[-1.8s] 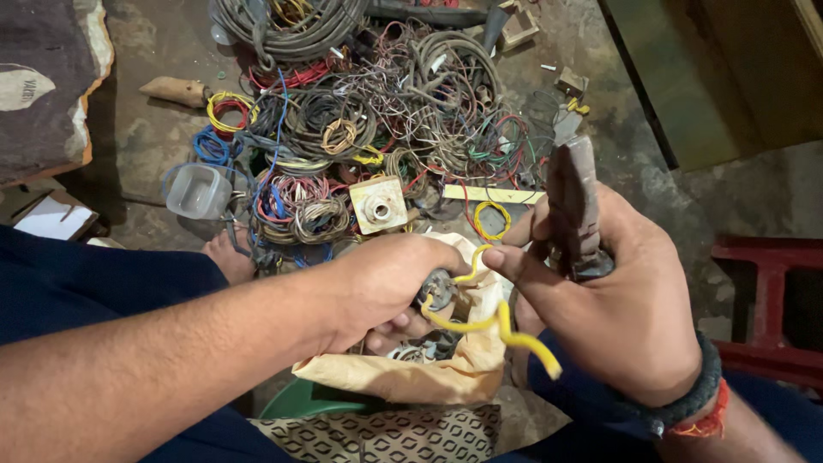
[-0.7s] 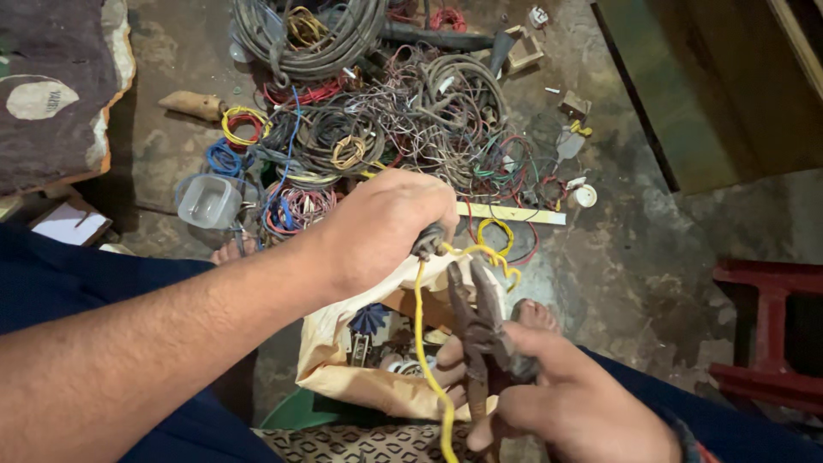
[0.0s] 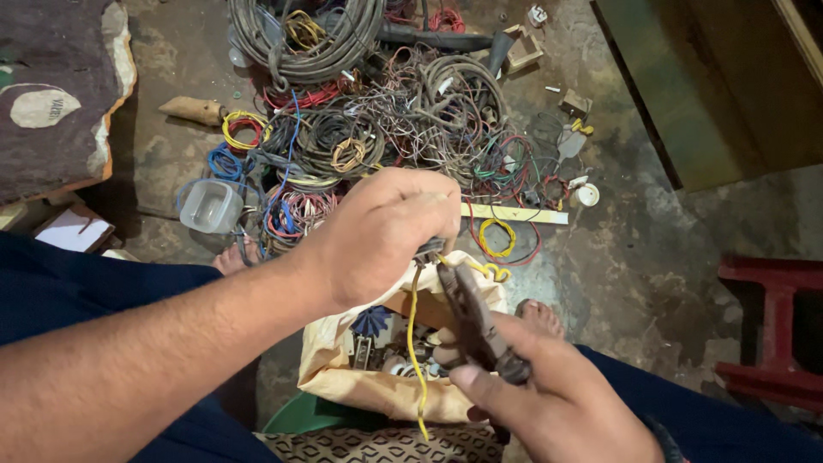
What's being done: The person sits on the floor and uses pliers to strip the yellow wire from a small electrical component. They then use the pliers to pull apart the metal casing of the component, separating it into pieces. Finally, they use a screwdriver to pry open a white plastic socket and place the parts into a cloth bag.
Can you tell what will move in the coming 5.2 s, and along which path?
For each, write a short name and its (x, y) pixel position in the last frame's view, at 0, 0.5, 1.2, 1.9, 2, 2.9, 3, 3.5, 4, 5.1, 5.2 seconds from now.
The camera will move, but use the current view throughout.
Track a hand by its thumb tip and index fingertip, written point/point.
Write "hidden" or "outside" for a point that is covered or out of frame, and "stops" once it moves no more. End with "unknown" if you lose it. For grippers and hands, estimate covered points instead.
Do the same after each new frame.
rusty pliers: (481, 332) (501, 310) (492, 305) (510, 300) (504, 301) (506, 286) (506, 288) (489, 284) (479, 301) (477, 285) (477, 279)
small cylindrical metal component with yellow lead: (430, 248) (437, 257) (420, 292) (461, 239) (437, 244) (462, 215) (462, 219) (453, 216) (444, 218) (447, 235) (443, 230)
short wavy yellow wire: (489, 270) (504, 248) (517, 218) (507, 209) (516, 200) (520, 191) (517, 196) (510, 195) (507, 195) (503, 192) (500, 183)
left hand: (448, 212)/(442, 246) (452, 212)/(420, 253) (425, 283)/(427, 287) (468, 189)/(449, 222) (462, 157)/(445, 233) (465, 146)/(437, 207) (465, 150)/(443, 204) (454, 150)/(428, 204) (446, 154)/(422, 219) (441, 184)/(425, 223) (432, 183)/(424, 223)
right hand: (464, 382)/(454, 335) (490, 347)/(492, 333) (523, 335)/(518, 277) (477, 338)/(473, 323) (476, 341)/(467, 297) (475, 319)/(462, 270) (474, 331)/(467, 290) (456, 319)/(436, 267) (461, 336)/(440, 299) (451, 314)/(455, 253) (454, 307)/(460, 249)

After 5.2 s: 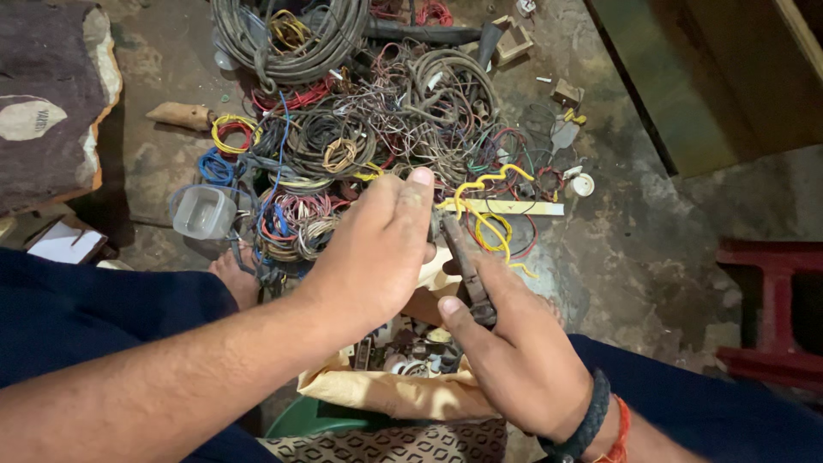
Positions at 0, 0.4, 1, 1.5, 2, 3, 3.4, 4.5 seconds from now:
rusty pliers: (469, 275) (466, 280) (478, 288) (478, 288) (477, 301) (501, 290) (514, 286) (557, 257)
small cylindrical metal component with yellow lead: (433, 228) (425, 225) (435, 225) (438, 227) (444, 225) (449, 233) (457, 218) (465, 244)
short wavy yellow wire: (489, 177) (471, 183) (483, 188) (486, 179) (478, 177) (506, 157) (533, 142) (596, 230)
left hand: (420, 181)/(415, 221) (406, 177)/(423, 206) (422, 172)/(427, 208) (429, 176)/(416, 211) (438, 194)/(419, 203) (445, 193)/(447, 243) (476, 244)/(459, 203) (465, 280)/(468, 226)
right hand: (448, 304)/(451, 245) (458, 347)/(441, 304) (482, 357)/(446, 303) (480, 350)/(451, 297) (480, 368)/(448, 326) (501, 342)/(466, 290) (518, 331)/(478, 265) (509, 277)/(497, 261)

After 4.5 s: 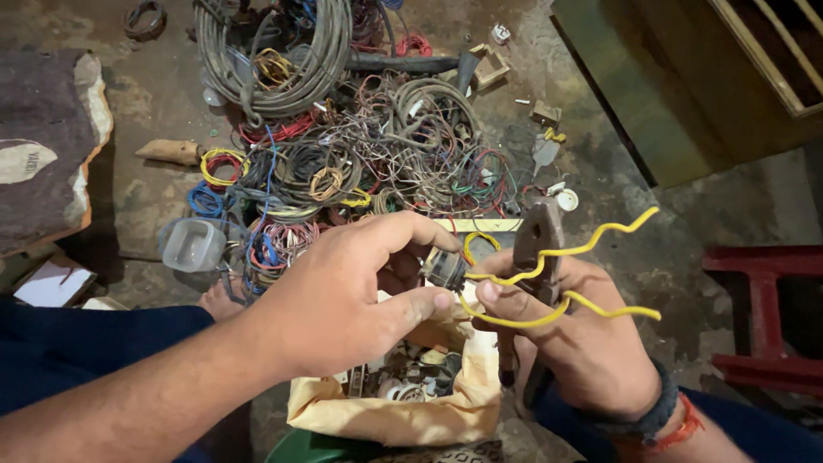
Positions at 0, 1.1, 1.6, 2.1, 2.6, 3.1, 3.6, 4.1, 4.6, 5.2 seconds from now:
rusty pliers: (535, 277) (517, 268) (619, 265) (587, 308) (503, 305) (507, 305) (504, 312) (515, 311) (517, 313) (511, 306)
small cylindrical metal component with yellow lead: (444, 268) (440, 269) (412, 254) (392, 244) (421, 277) (426, 283) (435, 283) (432, 285) (439, 293) (431, 283)
short wavy yellow wire: (566, 251) (538, 234) (509, 226) (477, 233) (559, 270) (566, 269) (560, 267) (480, 271) (467, 287) (451, 308)
left hand: (444, 302)/(446, 250) (441, 303)/(446, 256) (409, 241)/(423, 258) (383, 236)/(396, 229) (407, 277)/(431, 293) (413, 277)/(433, 303) (422, 294)/(451, 294) (428, 306)/(440, 290) (439, 321)/(446, 269) (422, 306)/(450, 271)
right hand: (490, 297)/(479, 282) (499, 289)/(474, 274) (561, 241)/(550, 253) (529, 272)/(532, 248) (457, 284)/(461, 263) (457, 297)/(463, 279) (465, 306)/(461, 285) (469, 310)/(463, 285) (467, 310)/(450, 320) (465, 329)/(461, 322)

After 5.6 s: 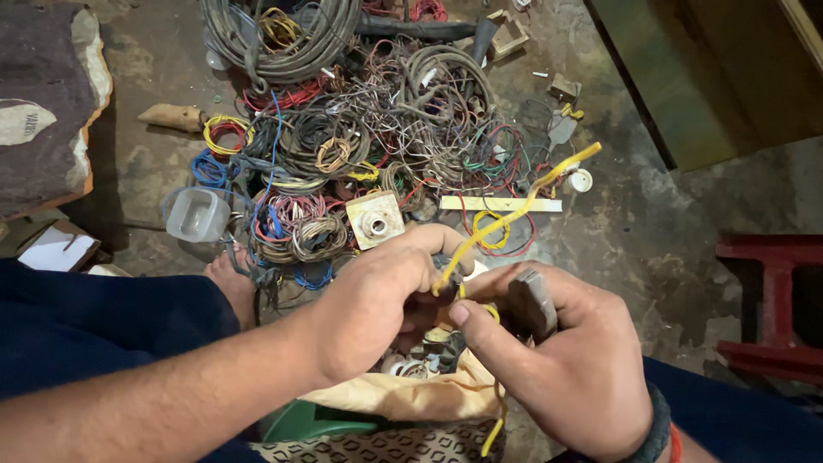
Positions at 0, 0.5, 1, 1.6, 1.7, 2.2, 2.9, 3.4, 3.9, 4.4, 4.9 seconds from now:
rusty pliers: (531, 306) (550, 291) (529, 306) (518, 325) (513, 325) (541, 308) (576, 276) (424, 283) (392, 269) (379, 265) (395, 261)
small cylindrical metal component with yellow lead: (444, 277) (429, 283) (421, 270) (413, 271) (413, 269) (422, 269) (415, 283) hidden hidden hidden hidden
short wavy yellow wire: (496, 367) (502, 300) (457, 301) (471, 302) (448, 302) (435, 301) hidden hidden hidden hidden (451, 229)
left hand: (426, 277)/(467, 278) (430, 269)/(453, 294) (416, 232)/(430, 282) (420, 245)/(479, 284) (415, 241)/(466, 281) (420, 252)/(423, 257) (418, 259)/(421, 288) (452, 318)/(430, 313) (413, 290)/(401, 313) (401, 286)/(384, 314) (411, 282)/(387, 298)
right hand: (464, 320)/(472, 307) (481, 306)/(481, 300) (475, 315)/(468, 312) (513, 261)/(473, 244) (509, 261)/(462, 242) (513, 270)/(497, 275) (558, 235)/(540, 228) (494, 223)/(440, 233) (407, 335)/(412, 315) (408, 326)/(417, 313) (474, 267)/(464, 252)

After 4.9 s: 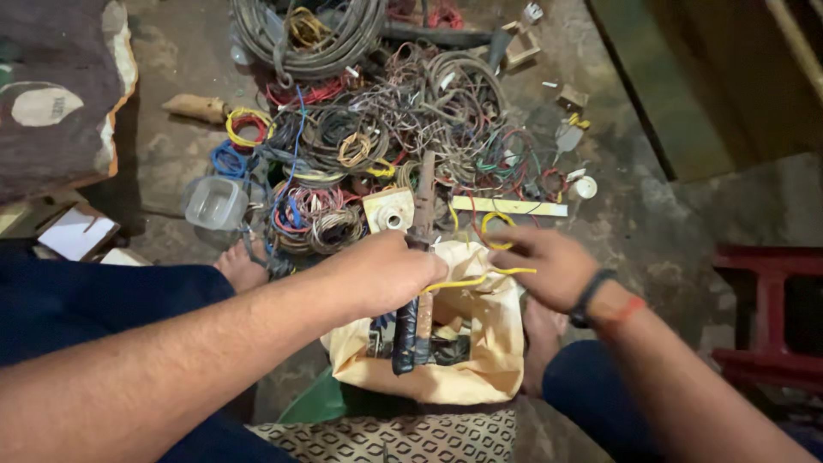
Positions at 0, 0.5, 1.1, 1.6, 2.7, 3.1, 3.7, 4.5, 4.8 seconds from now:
rusty pliers: (419, 251) (489, 262) (484, 266) (483, 270) (513, 289) (556, 271) (490, 290) (505, 301) (520, 305)
small cylindrical metal component with yellow lead: hidden hidden hidden hidden hidden (450, 207) (438, 179) (464, 214) (458, 207)
short wavy yellow wire: (473, 224) (475, 183) (475, 183) (475, 183) (475, 183) hidden hidden hidden hidden
left hand: (435, 272)/(409, 288) (503, 298)/(463, 297) (498, 315)/(493, 296) (482, 330)/(474, 323) (471, 251)/(477, 287) (459, 179)/(476, 202) (477, 195)/(464, 190) (483, 187)/(482, 208) (457, 127)/(478, 217)
right hand: (495, 261)/(485, 247) (514, 243)/(471, 256) (472, 279)/(455, 275) (470, 279)/(454, 283) (503, 260)/(482, 270) (549, 287)/(497, 258) (526, 383)/(468, 332) (542, 331)/(484, 333) (546, 399)/(491, 353)

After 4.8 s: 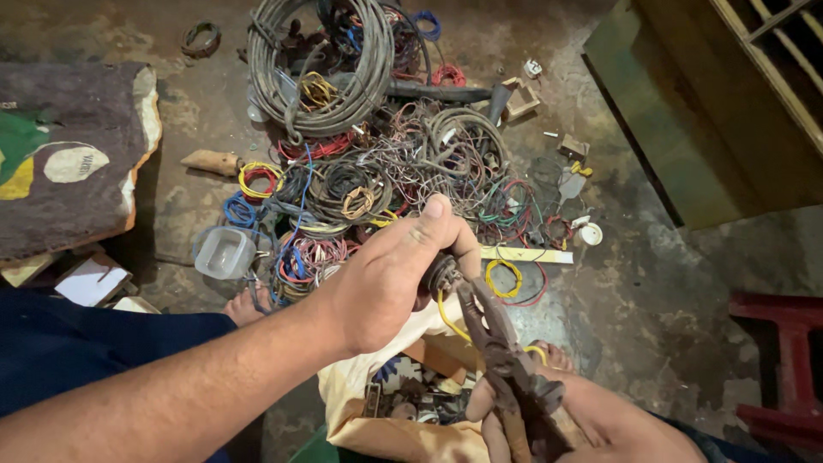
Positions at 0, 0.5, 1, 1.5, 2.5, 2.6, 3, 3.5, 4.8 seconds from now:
rusty pliers: (507, 367) (499, 366) (501, 377) (491, 375) (541, 356) (565, 311) (579, 279) (511, 295) (510, 306)
small cylindrical metal component with yellow lead: (442, 274) (444, 279) (438, 280) (439, 282) (428, 268) (428, 256) (447, 282) (460, 283) (451, 294)
left hand: (439, 203)/(462, 282) (459, 234)/(468, 265) (454, 217)/(447, 285) (459, 218)/(453, 285) (434, 225)/(438, 283) (425, 223)/(430, 272) (443, 243)/(439, 273) (462, 259)/(460, 257) (444, 251)/(456, 268)
right hand: outside/(481, 416) (562, 451)/(499, 392) outside/(487, 393) (562, 461)/(488, 381) (534, 408)/(496, 374) (544, 360)/(516, 339) (572, 299)/(547, 290) (475, 290)/(479, 312) (481, 295)/(488, 316)

